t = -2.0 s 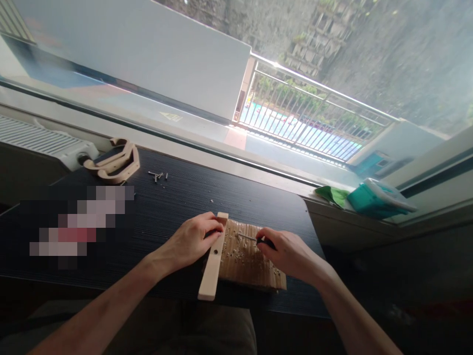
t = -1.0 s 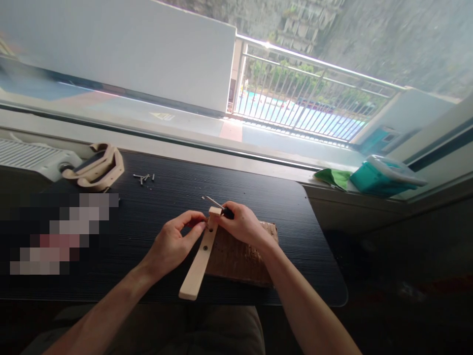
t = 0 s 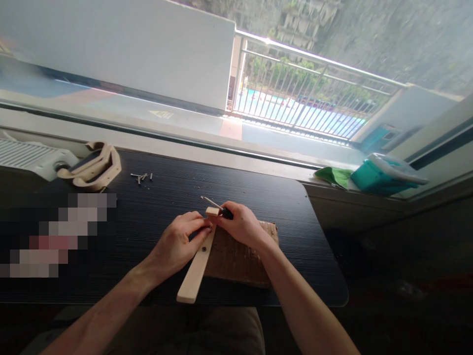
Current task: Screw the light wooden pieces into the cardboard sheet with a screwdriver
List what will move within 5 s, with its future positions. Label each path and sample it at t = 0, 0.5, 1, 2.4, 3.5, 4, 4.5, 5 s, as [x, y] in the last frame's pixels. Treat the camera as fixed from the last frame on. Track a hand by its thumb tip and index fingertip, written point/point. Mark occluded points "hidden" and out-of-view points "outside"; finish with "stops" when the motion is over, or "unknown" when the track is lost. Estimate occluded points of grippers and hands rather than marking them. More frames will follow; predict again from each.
black-handled screwdriver: [220, 208] [221, 208] [222, 209] [220, 209] [222, 209] [236, 220] [217, 212] [212, 210]
left hand: [209, 227]/[214, 229] [209, 228]/[215, 230] [211, 229]/[218, 228] [209, 230]/[215, 228] [193, 212]/[198, 212] [193, 219]/[201, 220] [191, 218]/[197, 218] [188, 226]/[191, 227]
right hand: [212, 217]/[220, 220] [212, 217]/[221, 221] [214, 215]/[223, 221] [213, 218]/[225, 221] [215, 218]/[218, 219] [228, 227]/[233, 229] [212, 220]/[215, 222] [206, 219]/[212, 222]

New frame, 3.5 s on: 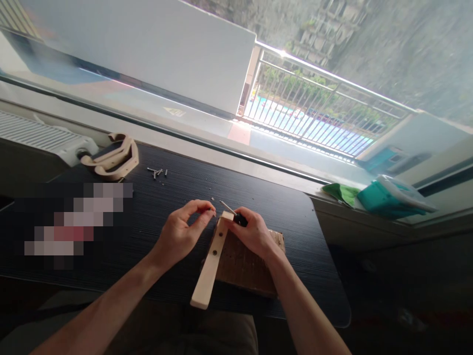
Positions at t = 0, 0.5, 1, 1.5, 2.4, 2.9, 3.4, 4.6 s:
black-handled screwdriver: [235, 214] [247, 226] [230, 216] [225, 214] [228, 214] [228, 213] [249, 228] [228, 216]
left hand: [211, 214]/[214, 215] [209, 221]/[215, 222] [206, 219]/[210, 220] [204, 226]/[206, 228] [220, 233]/[222, 234] [217, 232]/[222, 232] [211, 229]/[213, 230] [216, 235]/[222, 233]
right hand: [228, 221]/[230, 223] [239, 232]/[243, 235] [224, 223]/[227, 226] [219, 222]/[224, 225] [225, 223]/[227, 225] [218, 221]/[226, 225] [243, 233]/[245, 238] [220, 223]/[225, 227]

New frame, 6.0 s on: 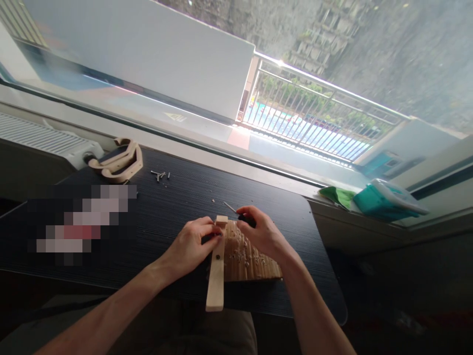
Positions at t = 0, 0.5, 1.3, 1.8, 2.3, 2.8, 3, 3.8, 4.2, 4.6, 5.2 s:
black-handled screwdriver: [239, 214] [238, 234] [231, 234] [220, 229] [227, 227] [222, 227] [222, 222] [224, 224] [226, 230] stops
left hand: [221, 234]/[225, 238] [220, 236]/[222, 239] [219, 236]/[222, 240] [219, 236]/[220, 242] [219, 236]/[223, 238] [219, 236]/[222, 239] [220, 236]/[223, 239] [218, 239]/[221, 242] [220, 246]/[222, 242] stops
right hand: [241, 221]/[237, 214] [245, 236]/[235, 239] [242, 234]/[240, 243] [235, 227]/[234, 236] [233, 228]/[229, 232] [227, 224]/[230, 231] [226, 222]/[231, 227] [227, 226]/[232, 233] [230, 233]/[230, 236] [231, 231]/[226, 237] [228, 234]/[226, 236]

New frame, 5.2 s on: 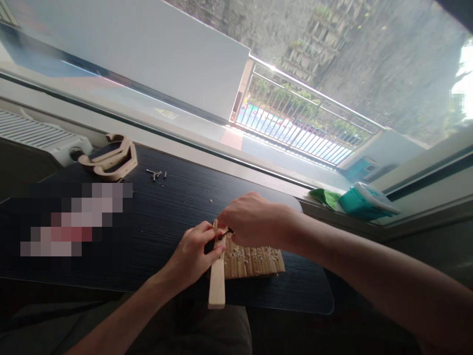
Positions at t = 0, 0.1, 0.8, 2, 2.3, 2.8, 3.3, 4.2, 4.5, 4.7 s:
right hand: [232, 232]/[229, 234] [234, 231]/[232, 237] [234, 233]/[230, 236] [231, 226]/[231, 231] [233, 230]/[229, 235] [230, 229]/[230, 231] [235, 222]/[233, 230] [234, 227]/[233, 233] stops

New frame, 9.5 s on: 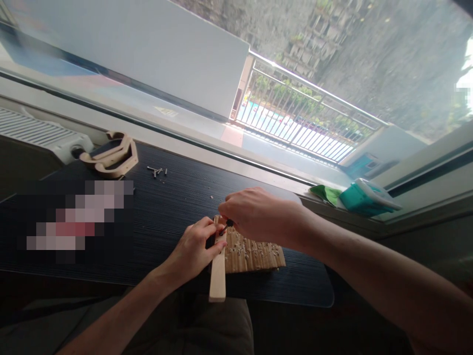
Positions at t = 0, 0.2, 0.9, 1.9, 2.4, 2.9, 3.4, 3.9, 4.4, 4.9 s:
black-handled screwdriver: [228, 223] [226, 224] [232, 222] [231, 222] [251, 223] [249, 231] [243, 219] [237, 222] [236, 224] [231, 228]
right hand: [234, 222]/[232, 225] [230, 221]/[230, 228] [240, 219]/[238, 226] [237, 222]/[235, 222] [256, 225]/[250, 225] [256, 236]/[245, 235] [248, 220]/[248, 227] [243, 224]/[243, 230] [242, 224]/[242, 231] [236, 229]/[233, 235]

